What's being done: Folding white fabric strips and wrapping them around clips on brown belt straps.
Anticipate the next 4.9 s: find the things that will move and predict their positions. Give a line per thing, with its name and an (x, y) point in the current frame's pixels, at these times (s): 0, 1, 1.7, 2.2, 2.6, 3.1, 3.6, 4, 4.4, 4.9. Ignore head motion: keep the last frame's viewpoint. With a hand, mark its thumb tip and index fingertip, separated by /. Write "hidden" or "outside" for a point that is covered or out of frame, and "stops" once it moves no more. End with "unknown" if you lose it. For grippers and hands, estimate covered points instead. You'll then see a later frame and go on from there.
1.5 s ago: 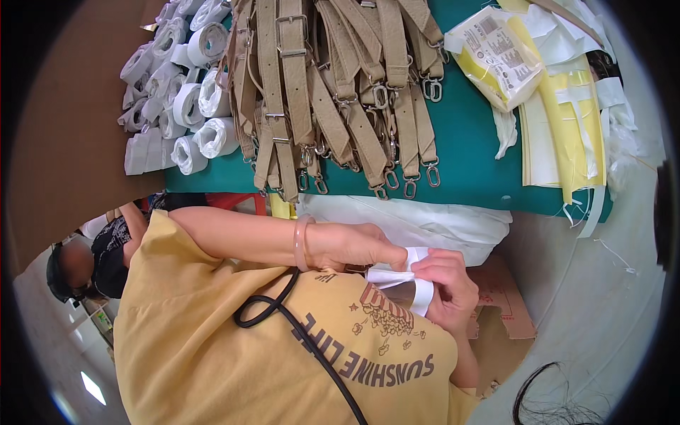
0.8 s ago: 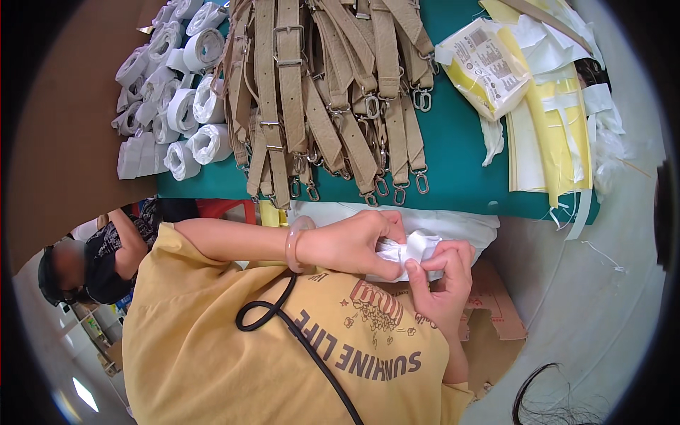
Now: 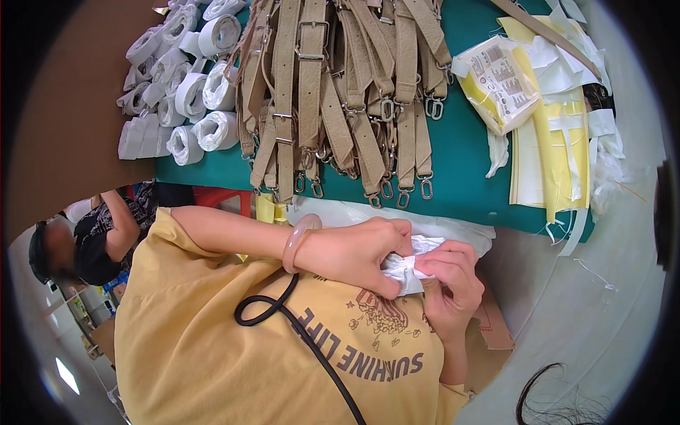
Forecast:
rolled white-wrapped strap with metal clip: (412, 266) (406, 275) (390, 281) (397, 273) (406, 272) (407, 273) (389, 287) (380, 296) (375, 301) (379, 289)
narrow white tape strip: (410, 268) (415, 313) (413, 313) (418, 311) (408, 283) (411, 271) (398, 277) (396, 292) (394, 300) (403, 290)
left hand: (391, 292)/(399, 268) (388, 288)/(387, 276) (389, 287)/(392, 289) (392, 282)/(389, 281) (387, 291)/(388, 271) (389, 294)/(392, 271) (372, 304)/(376, 278) (365, 313)/(376, 278) (360, 319)/(376, 285) (366, 304)/(376, 283)
right hand: (414, 267)/(418, 267) (428, 278)/(428, 257) (407, 307)/(404, 280) (403, 299)/(408, 291) (409, 286)/(407, 283) (402, 277)/(420, 276) (388, 292)/(402, 276) (384, 302)/(391, 286) (375, 315)/(387, 291) (383, 300)/(399, 285)

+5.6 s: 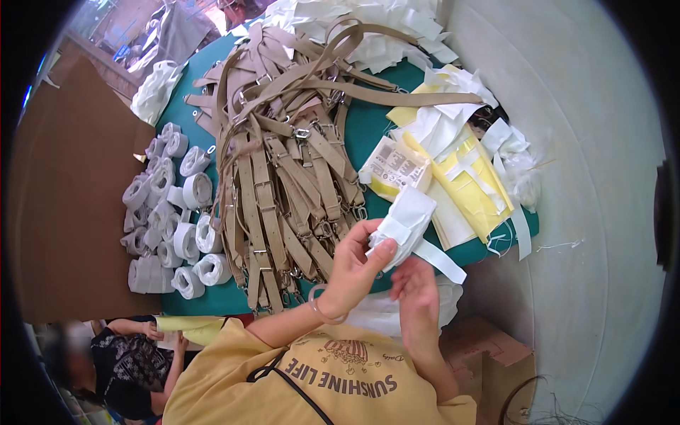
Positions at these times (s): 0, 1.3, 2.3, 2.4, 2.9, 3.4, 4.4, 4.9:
rolled white-wrapped strap with metal clip: (402, 225) (410, 246) (416, 244) (416, 246) (414, 240) (408, 234) (404, 225) (403, 220)
narrow white tape strip: (438, 260) (427, 266) (445, 250) (448, 244) (465, 275) (443, 270) (451, 250) (454, 239)
left hand: (395, 244)/(393, 228) (417, 243)/(419, 223) (411, 232)/(425, 234) (413, 235)/(427, 239) (414, 238)/(420, 232) (412, 240)/(418, 230) (396, 246)/(399, 226) (404, 246)/(403, 228)
right hand: (424, 294)/(412, 260) (426, 260)/(429, 263) (464, 240)/(450, 235) (459, 238)/(446, 229) (434, 246)/(436, 244) (419, 244)/(425, 241) (447, 245)/(448, 249) (420, 237)/(451, 237)

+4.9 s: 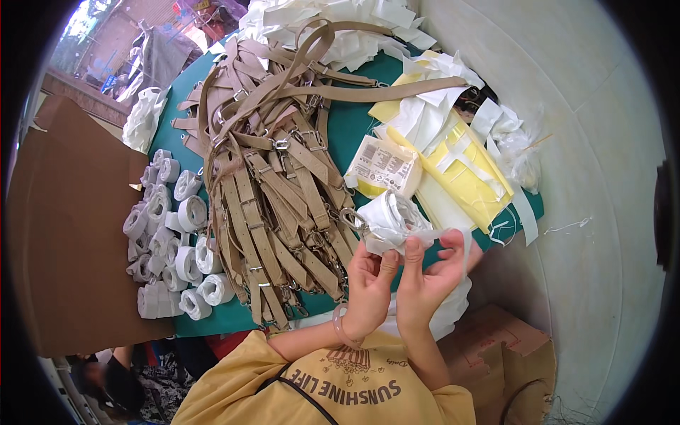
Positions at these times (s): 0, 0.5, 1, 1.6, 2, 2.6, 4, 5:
rolled white-wrapped strap with metal clip: (392, 222) (397, 221) (399, 224) (396, 233) (411, 240) (420, 257) (391, 301) (392, 286)
narrow white tape strip: (448, 236) (448, 266) (448, 267) (424, 228) hidden hidden (412, 303) (401, 291)
left hand: (395, 249)/(394, 229) (392, 248)/(392, 227) (399, 251)/(399, 233) (406, 267)/(400, 239) (399, 273)/(408, 242) (392, 279)/(402, 266) (401, 296)/(403, 298) (390, 335)/(388, 290)
right hand: (411, 239)/(445, 234) (373, 277)/(393, 271) (404, 256)/(413, 242) (405, 263)/(420, 236) (419, 253)/(422, 242) (430, 263)/(422, 256) (407, 308)/(406, 302) (395, 301)/(420, 287)

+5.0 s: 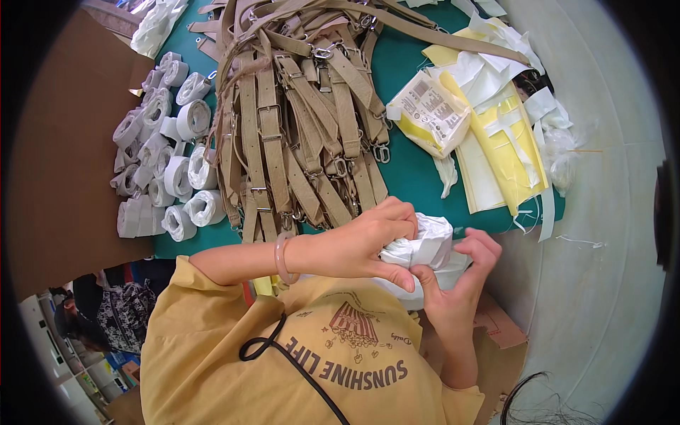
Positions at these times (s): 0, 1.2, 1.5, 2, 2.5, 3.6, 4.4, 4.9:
rolled white-wrapped strap with metal clip: (419, 242) (113, 117) hidden hidden hidden hidden hidden hidden
long white-wrapped strap with metal clip: hidden hidden hidden (441, 264) (552, 274) (432, 245) (559, 241) (545, 342)
left hand: (406, 298)/(411, 246) (120, 135)/(112, 137) (149, 143)/(152, 125) (412, 276)/(431, 253) (550, 286)/(548, 269) (469, 324)/(420, 308) unknown
right hand: (420, 261)/(452, 253) (546, 238)/(543, 224) (471, 272)/(472, 278) (460, 263)/(464, 269) (553, 296)/(584, 266) (459, 207)/(477, 183) (416, 291)/(370, 263) outside/(433, 374)

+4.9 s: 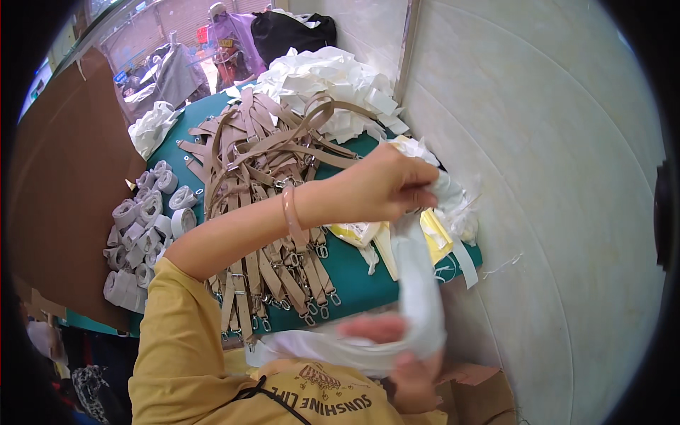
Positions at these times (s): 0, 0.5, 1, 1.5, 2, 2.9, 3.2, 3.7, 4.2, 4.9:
long white-wrapped strap with metal clip: (419, 278) (454, 307) (425, 284) (458, 206) (480, 245) (504, 248) (523, 269) (513, 343) (449, 280) (487, 382)
left hand: (426, 202)/(412, 192) (414, 244)/(425, 238) (442, 197)/(457, 194) (389, 87)/(424, 99) (456, 200)/(474, 145) (564, 191)/(558, 204) (574, 210)/(566, 208) (470, 300)/(483, 296) (417, 227)/(425, 225) (478, 383)/(437, 381)
right hand: (407, 355)/(360, 325) (486, 348)/(425, 370) (457, 296)/(402, 286) (466, 240)/(462, 211) (490, 262)/(483, 254) (466, 278)/(441, 274) (478, 319)/(448, 322) (567, 307)/(516, 284) (446, 383)/(437, 341) unknown

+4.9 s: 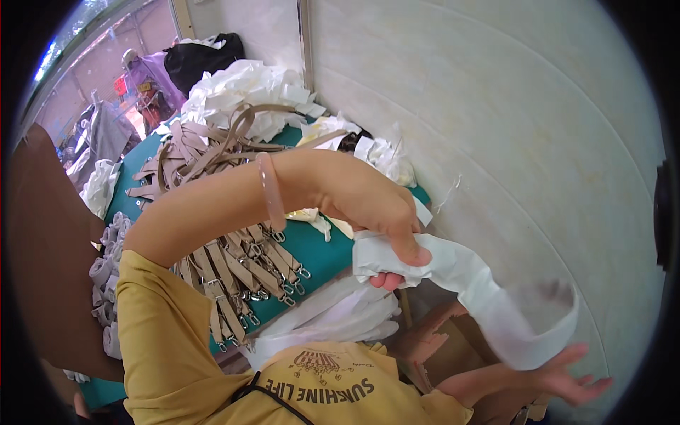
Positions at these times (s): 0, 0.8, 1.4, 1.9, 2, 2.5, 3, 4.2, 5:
long white-wrapped strap with metal clip: (446, 266) (402, 211) (455, 227) (407, 235) (388, 206) (408, 235) (402, 241) (325, 190) (322, 153)
left hand: (435, 266)/(400, 284) (414, 149)/(415, 156) (414, 272)/(405, 241) (407, 213)/(420, 239) (384, 165)/(406, 183) (390, 227)/(395, 201) (390, 278)/(394, 259) (318, 209)/(324, 187) (328, 163)/(325, 160)
right hand: (588, 348)/(608, 358) (394, 275)/(395, 250) (488, 206)/(472, 193) (403, 271)/(402, 252) (387, 279)/(386, 267) (443, 248)/(431, 239) (420, 217)/(411, 220) (343, 219)/(345, 212) (336, 183)/(339, 180)

